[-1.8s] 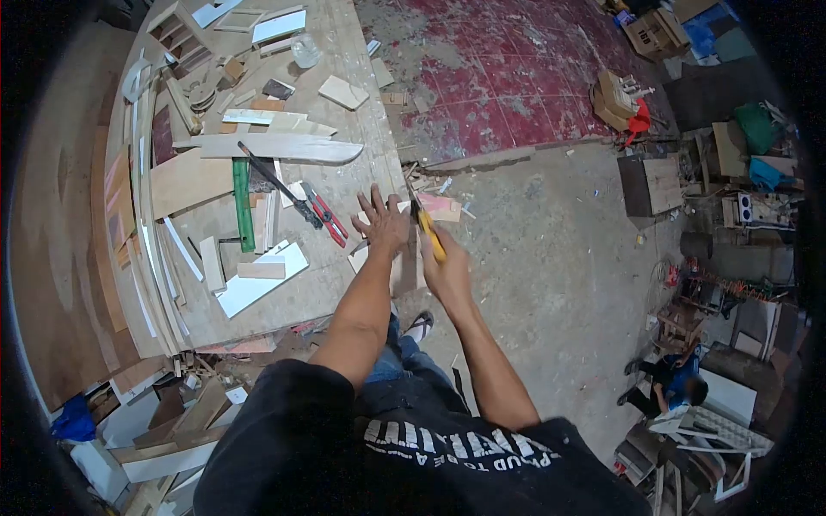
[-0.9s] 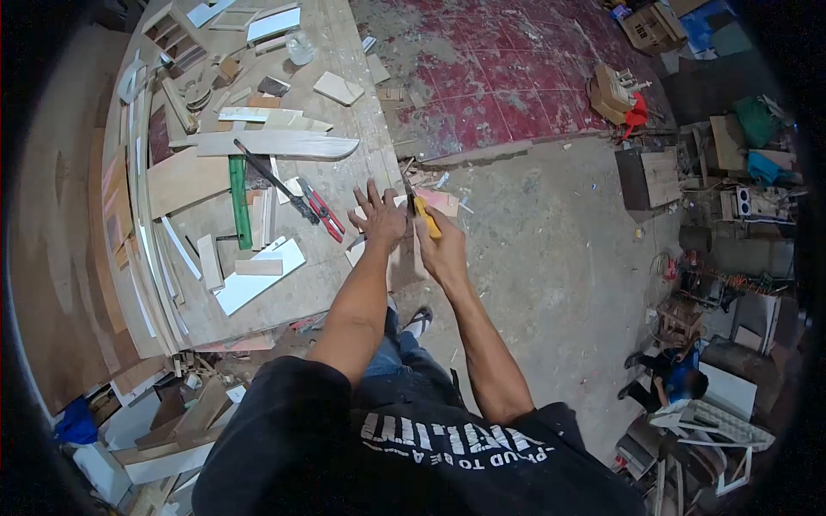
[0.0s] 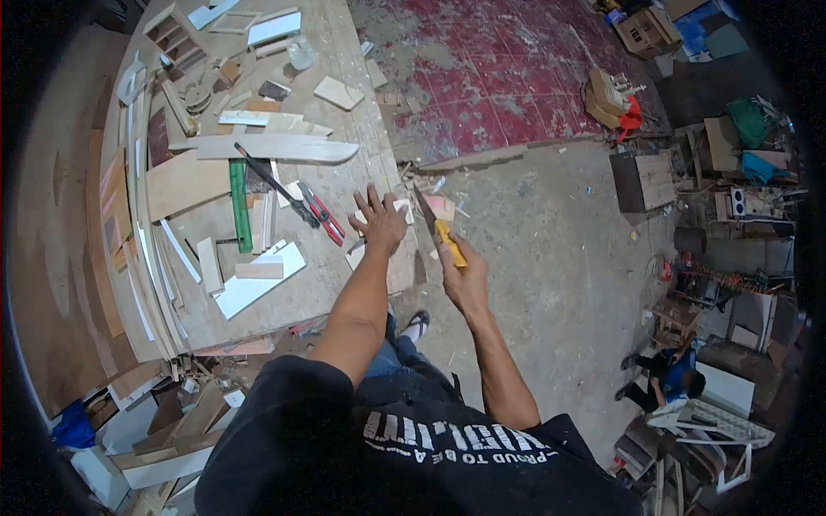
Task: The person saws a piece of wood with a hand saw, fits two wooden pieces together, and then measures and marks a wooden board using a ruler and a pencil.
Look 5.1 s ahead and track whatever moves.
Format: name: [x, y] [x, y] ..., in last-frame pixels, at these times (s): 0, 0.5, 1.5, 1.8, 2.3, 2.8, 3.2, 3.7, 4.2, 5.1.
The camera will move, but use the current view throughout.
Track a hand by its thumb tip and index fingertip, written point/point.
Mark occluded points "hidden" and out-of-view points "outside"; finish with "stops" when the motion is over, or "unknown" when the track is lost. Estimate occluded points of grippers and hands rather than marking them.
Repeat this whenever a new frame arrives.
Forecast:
hand saw with yellow handle: [436, 224] [417, 207] [408, 125] [326, 122] [315, 133] stops
small plywood block: [400, 208] [397, 207] [384, 205] [337, 311] [305, 350] [284, 275] [312, 226] [331, 199] [345, 200] [361, 232]
sanding block with sandpaper: [355, 255] [355, 255] [355, 255] [355, 255] [353, 270] [300, 248] [325, 215] [347, 189] [354, 186] [341, 177]
left hand: [403, 209]/[389, 198] [402, 210]/[390, 197] [403, 223]/[392, 196] [349, 294]/[327, 288] [318, 335]/[289, 335] [305, 282]/[267, 256] [339, 229]/[303, 192] [372, 208]/[346, 174] [372, 217]/[357, 170] [326, 194]/[370, 188]
right hand: [444, 247]/[450, 236] [432, 223]/[434, 217] [470, 196]/[449, 171] [382, 166]/[356, 160] [369, 262]/[352, 235] [315, 256]/[308, 228] [337, 219]/[332, 195] [359, 197]/[357, 169] [391, 206]/[366, 176] [384, 194]/[354, 171]

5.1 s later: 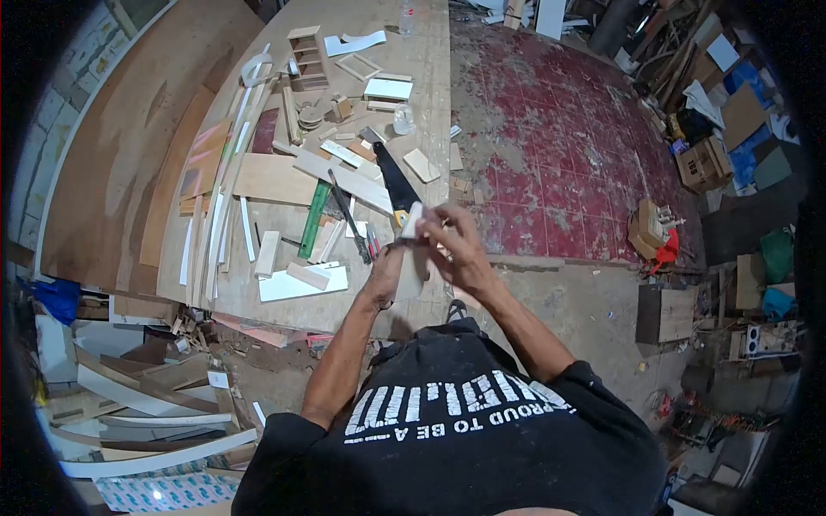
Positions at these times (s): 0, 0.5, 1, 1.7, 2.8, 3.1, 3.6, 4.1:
small plywood block: [409, 268] [402, 266] [397, 249] [399, 254] [400, 249] [404, 254] [405, 241] [387, 237]
sanding block with sandpaper: [414, 223] [401, 216] [464, 207] [413, 232] [417, 241] [412, 225] [415, 176] [388, 277]
left hand: [398, 233]/[425, 243] [385, 230]/[417, 237] [376, 224]/[406, 235] [411, 253]/[411, 241] [420, 254]/[402, 222] [418, 258]/[403, 234] [430, 249]/[407, 219] [377, 215]/[390, 208]
right hand: [434, 247]/[422, 224] [422, 244]/[410, 221] [461, 225]/[463, 202] [424, 251]/[416, 229] [415, 251]/[418, 225] [410, 239]/[416, 216] [411, 192]/[415, 179] [402, 297]/[394, 271]

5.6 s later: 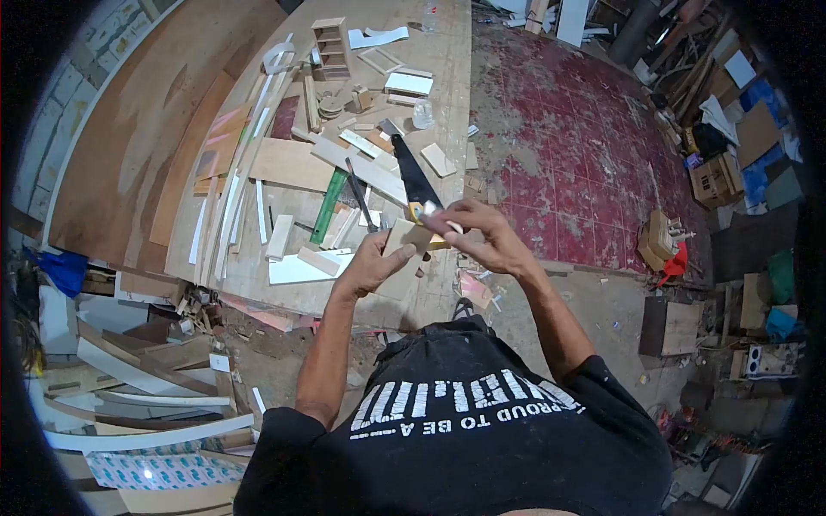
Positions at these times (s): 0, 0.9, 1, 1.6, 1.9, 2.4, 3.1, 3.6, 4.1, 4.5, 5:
small plywood block: [405, 250] [394, 236] [386, 238] [353, 263] [359, 286] [347, 274] [316, 220] [351, 227] [415, 244] [419, 253] [393, 262]
sanding block with sandpaper: [436, 219] [450, 233] [448, 235] [402, 277] stops
small rectangular plywood piece: [319, 261] [319, 261] [319, 261] [319, 261] [319, 261] [319, 262] [318, 228] [349, 231] [405, 247] [411, 254] [388, 264]
left hand: [415, 249]/[419, 243] [407, 252]/[407, 238] [400, 250]/[389, 220] [366, 271]/[344, 257] [345, 277]/[340, 271] [307, 250]/[301, 247] [319, 241]/[291, 206] [353, 238]/[330, 204] [398, 236]/[395, 208] [407, 247]/[405, 214] [386, 271]/[383, 233]
right hand: [451, 233]/[441, 213] [451, 240]/[446, 232] [447, 245]/[443, 238] [394, 285]/[401, 267] [362, 300]/[361, 282] [353, 295]/[351, 268] [313, 235]/[317, 201] [360, 249]/[358, 222] [428, 303]/[415, 222] [427, 309]/[407, 213] [405, 309]/[379, 230]

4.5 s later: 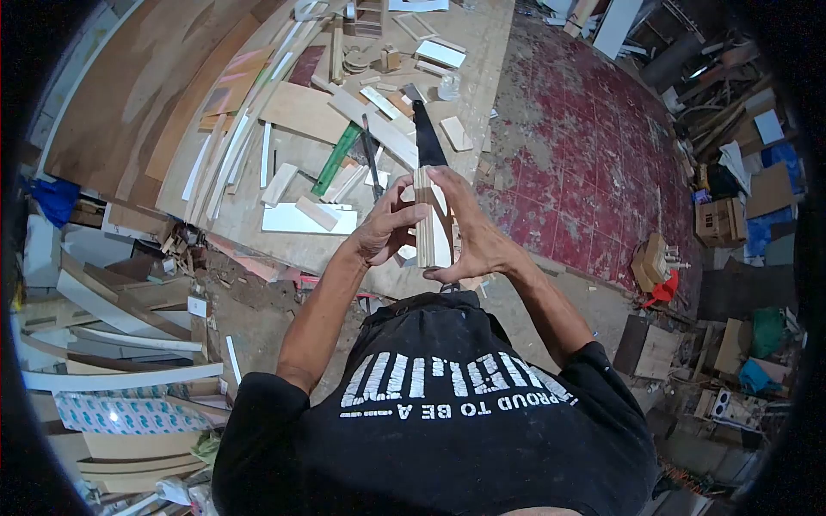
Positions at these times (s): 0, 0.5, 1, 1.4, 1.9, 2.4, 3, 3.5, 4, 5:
small plywood block: [435, 218] [405, 222] [379, 220] [394, 263] [393, 298] [380, 271] [362, 297] [303, 224] [278, 234] [289, 193]
small rectangular plywood piece: [423, 218] [396, 224] [375, 222] [384, 267] [387, 303] [375, 272] [361, 303] [304, 226] [277, 239] hidden
pale rectangular plywood block: [279, 183] [279, 183] [279, 183] [279, 183] [279, 183] [279, 183] [282, 177] [280, 218] [266, 239] [263, 209]
left hand: [424, 208]/[425, 176] [397, 230]/[398, 191] [370, 265]/[370, 208] [381, 299]/[376, 251] [390, 338]/[368, 289] [349, 301]/[339, 264] [280, 192]/[274, 174] [276, 232]/[280, 206] [267, 244]/[251, 210] [262, 213]/[265, 194]
right hand: [432, 278]/[432, 173] [408, 274]/[401, 184] [373, 299]/[374, 198] [377, 297]/[395, 225] [395, 322]/[393, 253] [382, 259]/[377, 247] [362, 287]/[364, 282] [299, 209]/[305, 205] [270, 230]/[278, 210] [286, 194]/[296, 193]

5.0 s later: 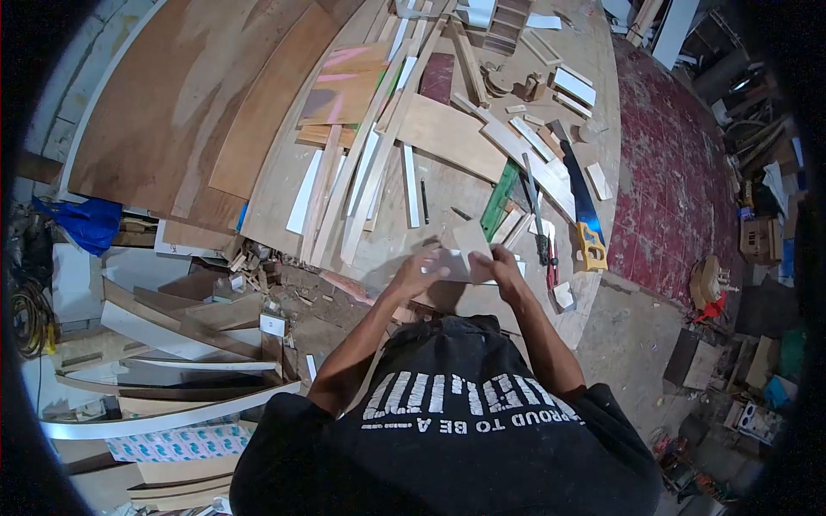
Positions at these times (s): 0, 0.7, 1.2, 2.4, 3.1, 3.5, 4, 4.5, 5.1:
hand saw with yellow handle: [583, 208] [583, 208] [583, 208] [583, 208] [583, 208] [583, 208] [583, 208] [585, 207] [610, 261]
small plywood block: [472, 248] [463, 245] [456, 243] [415, 273] [425, 261] [433, 258] [424, 270] [430, 250] hidden
small rectangular plywood piece: hidden hidden [453, 243] [412, 276] [422, 264] [430, 261] [420, 273] hidden hidden
pale rectangular plywood block: [443, 266] [386, 273] [461, 241] [417, 277] [429, 266] [436, 263] [426, 276] [438, 252] hidden
stack of short plywood strips: [512, 228] [512, 228] [512, 228] [513, 225] [510, 233] [499, 252] [480, 250] [491, 249] [491, 249]
left hand: [448, 274]/[439, 246] [395, 273]/[386, 262] [470, 243]/[453, 229] [414, 258]/[390, 253] [426, 251]/[409, 239] [436, 248]/[420, 235] [427, 260]/[408, 245] [443, 246]/[430, 218] [466, 228]/[463, 194]
right hand: [474, 252]/[477, 247] [456, 197]/[466, 187] [464, 266]/[479, 251] [504, 235]/[521, 210] [516, 230]/[537, 210] [495, 282]/[499, 249] [486, 278]/[489, 242] [585, 266]/[592, 254] [592, 308]/[601, 303]

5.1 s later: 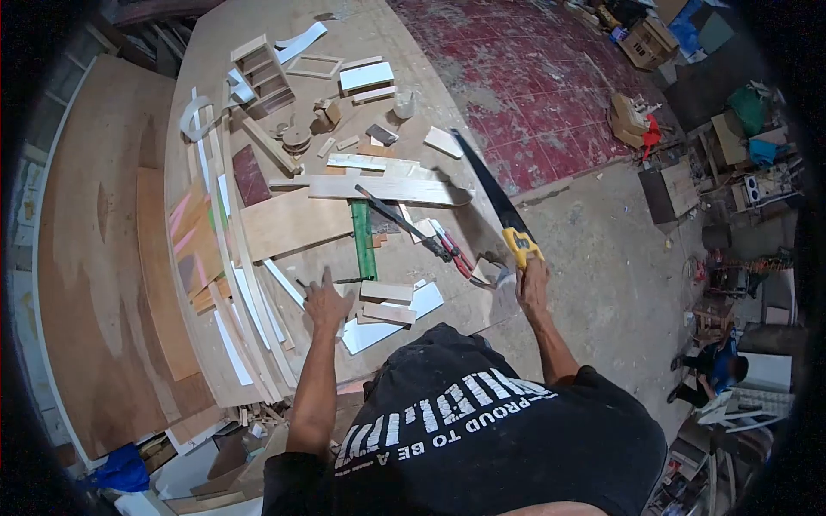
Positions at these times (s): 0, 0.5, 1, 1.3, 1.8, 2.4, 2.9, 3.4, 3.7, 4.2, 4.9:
hand saw with yellow handle: [503, 210] [491, 202] [490, 205] [485, 203] [483, 210] stops
long wooden board with curved tip: [390, 190] [393, 188] [387, 185] [345, 172] [183, 301] [262, 362] [282, 347] [291, 360] [287, 370] [285, 349] [281, 359]
left hand: [351, 296]/[327, 270] [400, 207]/[399, 185] [389, 187]/[395, 171] [341, 186]/[344, 149] [165, 296]/[170, 271] [169, 379]/[164, 353] [219, 350]/[216, 336] [190, 370]/[192, 350] [193, 379]/[193, 351] [310, 356]/[300, 340] [301, 371]/[293, 352]
right hand: [516, 269]/[521, 258] [488, 261]/[496, 250] [488, 270]/[496, 253] [477, 268]/[483, 250] [356, 300]/[343, 248] [381, 364]/[388, 359] [383, 358]/[401, 353] [409, 364]/[404, 354] [389, 364]/[402, 364] [381, 359]/[397, 360] [371, 362]/[387, 374]

